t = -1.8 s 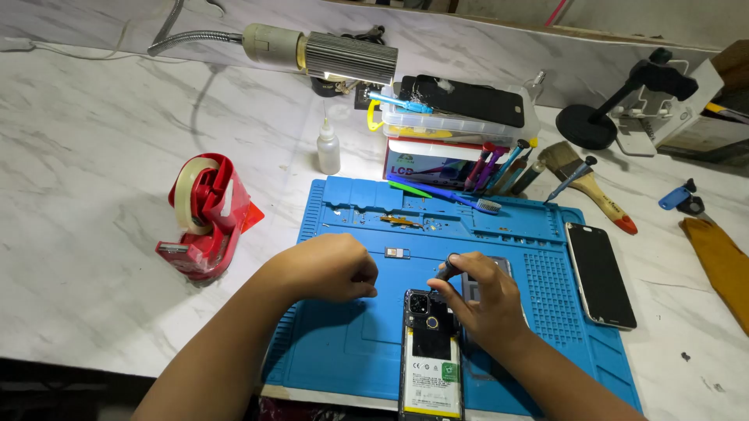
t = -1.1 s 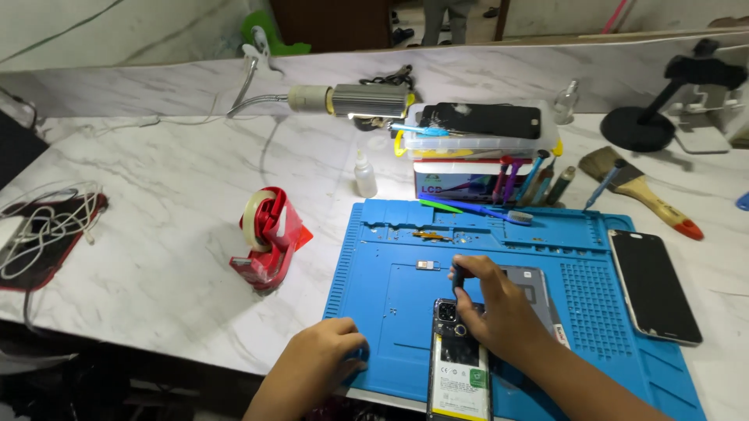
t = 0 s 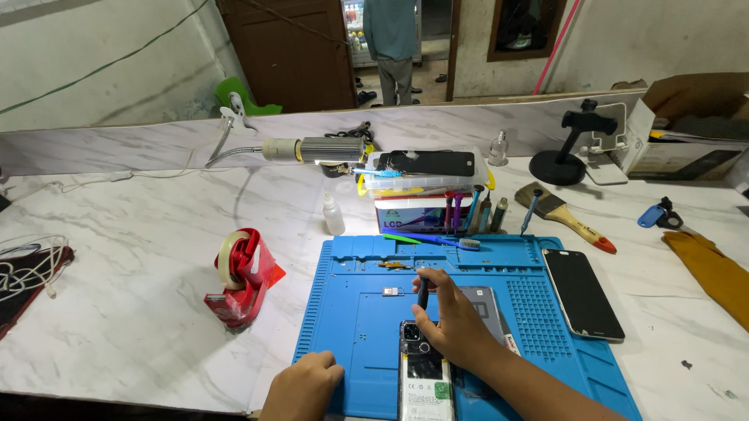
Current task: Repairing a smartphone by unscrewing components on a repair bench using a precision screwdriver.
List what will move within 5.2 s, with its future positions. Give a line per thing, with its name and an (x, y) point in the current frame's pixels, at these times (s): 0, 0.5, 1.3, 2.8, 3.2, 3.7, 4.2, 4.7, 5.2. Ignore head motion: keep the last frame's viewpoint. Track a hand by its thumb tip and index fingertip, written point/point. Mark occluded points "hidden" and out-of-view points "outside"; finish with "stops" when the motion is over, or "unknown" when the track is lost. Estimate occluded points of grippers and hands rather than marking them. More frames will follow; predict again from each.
dark precision screwdriver: (423, 292) (424, 292) (425, 294) (423, 286) (423, 287) (413, 298) stops
left hand: (316, 387)/(323, 386) (286, 372)/(297, 355) (336, 358)/(346, 359) (417, 322)/(422, 315) (397, 317)/(395, 318) (394, 312)/(390, 308) (400, 317)/(401, 312) (401, 320)/(398, 316) (403, 322)/(399, 319)
right hand: (414, 312)/(418, 273) (419, 308)/(422, 274) (418, 313)/(420, 273) (421, 303)/(423, 263) (418, 304)/(427, 264) (410, 315)/(410, 278) (403, 313)/(411, 275) (401, 312)/(399, 276) (400, 310)/(407, 273)

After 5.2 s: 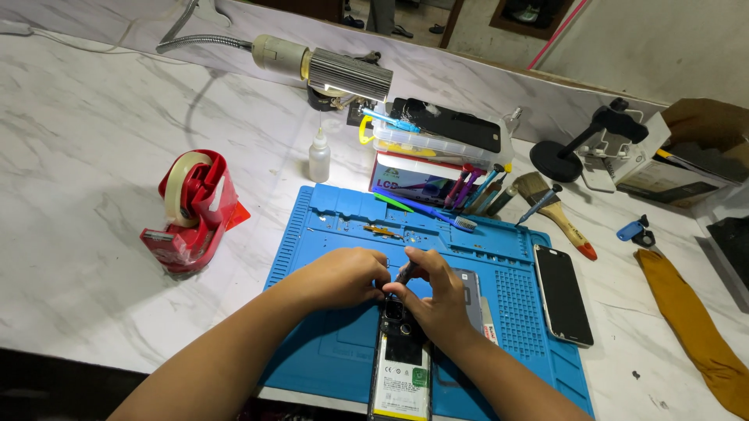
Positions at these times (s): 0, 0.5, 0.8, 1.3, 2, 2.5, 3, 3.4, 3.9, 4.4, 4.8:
dark precision screwdriver: (405, 274) (396, 281) (396, 286) (402, 281) (400, 280) (403, 276) (402, 283) (399, 285) (405, 279) (408, 275) (412, 277)
left hand: (381, 297)/(377, 294) (377, 293)/(384, 291) (375, 291)/(382, 290) (377, 292)/(383, 291) (378, 295)/(382, 293) (401, 289)/(413, 279) (408, 306)/(429, 251) (405, 305)/(408, 278) (412, 324)/(399, 274) (384, 277)/(384, 263) (377, 288)/(381, 279)
right hand: (387, 290)/(408, 251) (394, 291)/(392, 263) (390, 297)/(392, 272) (394, 291)/(400, 264) (403, 293)/(402, 255) (411, 282)/(403, 253) (415, 290)/(401, 262) (413, 293)/(395, 272) (411, 288)/(409, 259) (398, 291)/(413, 248) (402, 294)/(421, 250)

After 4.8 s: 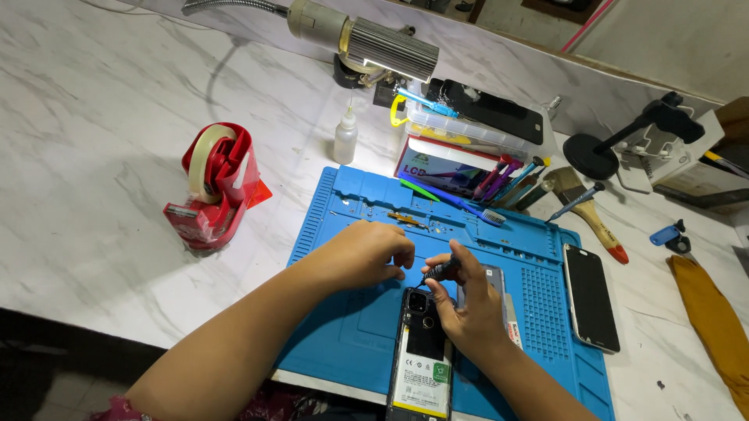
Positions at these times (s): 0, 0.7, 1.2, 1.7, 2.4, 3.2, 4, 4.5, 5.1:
dark precision screwdriver: (441, 270) (432, 276) (431, 273) (427, 281) (428, 276) (435, 274) (426, 288) (421, 291) (416, 294)
left hand: (400, 277)/(405, 269) (403, 305)/(398, 283) (402, 304)/(400, 280) (403, 304)/(409, 277) (413, 289)/(427, 279) (402, 267)/(404, 247) (391, 283)/(397, 271) stops
right hand: (428, 287)/(453, 243) (417, 291)/(440, 256) (428, 287)/(439, 248) (415, 295)/(432, 265) (432, 294)/(432, 260) (431, 291)/(443, 248) (417, 307)/(440, 271) (415, 308)/(429, 270) (415, 309)/(418, 280)

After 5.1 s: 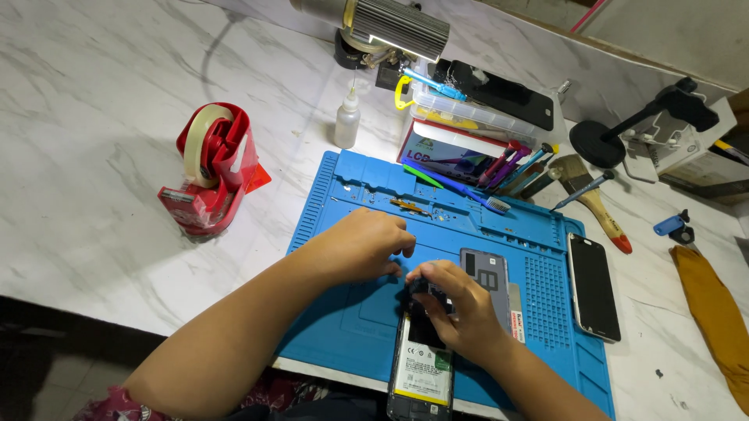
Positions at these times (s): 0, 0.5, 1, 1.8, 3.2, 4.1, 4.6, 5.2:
dark precision screwdriver: (421, 284) (428, 280) (424, 278) (432, 286) (433, 286) (431, 290) (446, 284) (468, 278)
left hand: (395, 273)/(405, 256) (395, 274)/(407, 257) (394, 276)/(408, 257) (415, 293)/(438, 281) (413, 293)/(438, 284) (399, 250)/(416, 265) (396, 295)/(409, 284) (423, 301)/(413, 294)
right hand: (420, 299)/(424, 270) (420, 296)/(436, 267) (426, 296)/(432, 264) (439, 284)/(441, 272) (431, 297)/(429, 268) (415, 303)/(432, 276) (425, 299)/(458, 264) (439, 291)/(483, 250)

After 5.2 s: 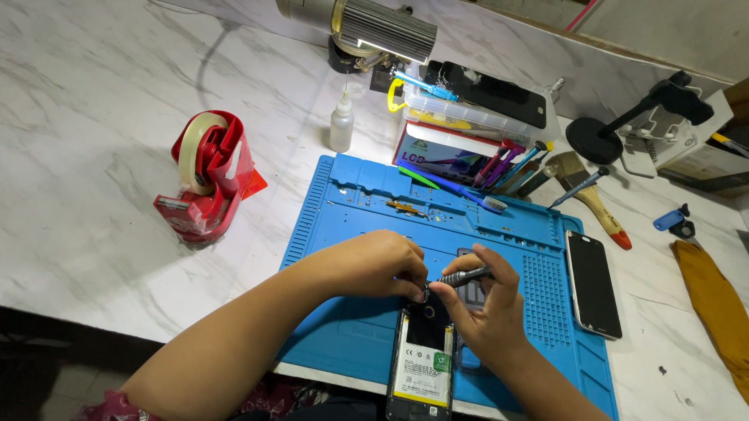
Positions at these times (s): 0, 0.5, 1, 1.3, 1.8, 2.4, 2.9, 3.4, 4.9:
dark precision screwdriver: (462, 277) (467, 263) (464, 264) (460, 266) (460, 267) (450, 272) (456, 270) (456, 272) (500, 247)
left hand: (419, 301)/(410, 295) (363, 272)/(362, 271) (377, 265)/(371, 263) (407, 277)/(406, 272) (413, 287)/(416, 281) (412, 285)/(416, 278) (413, 288)/(418, 279) (417, 291)/(423, 282) (392, 284)/(394, 274)
right hand: (435, 291)/(477, 249) (445, 273)/(473, 229) (437, 278)/(462, 234) (440, 279)/(461, 232) (441, 279)/(464, 232) (444, 291)/(447, 245) (448, 279)/(448, 246) (457, 287)/(449, 257) (483, 252)/(518, 216)

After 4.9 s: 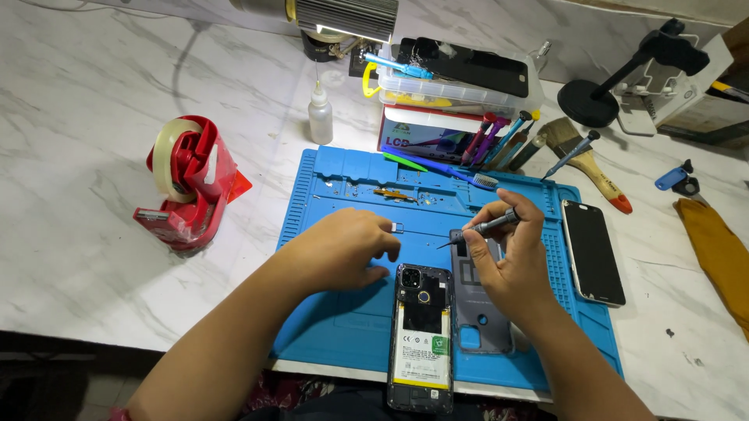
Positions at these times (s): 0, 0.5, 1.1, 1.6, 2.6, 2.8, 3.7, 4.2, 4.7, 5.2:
dark precision screwdriver: (488, 226) (495, 223) (489, 226) (458, 312) (434, 329) (427, 335) (418, 344) (420, 341) (422, 340) (427, 337)
opened smartphone with exposed battery: (421, 338) (422, 330) (424, 303) (410, 299) stops
left hand: (383, 273)/(385, 263) (432, 411)/(426, 395) (433, 339)/(430, 327) (438, 259)/(431, 254) (431, 315)/(427, 297) (431, 315)/(427, 300) (431, 308)/(428, 297) stops
right hand: (471, 233)/(503, 193) (474, 232)/(505, 194) (467, 239)/(503, 198) (440, 334)/(487, 299) (420, 344)/(465, 321) (406, 348)/(452, 333) (410, 350)/(429, 342) (417, 353)/(432, 326) (414, 348)/(441, 339) (427, 357)/(452, 332)

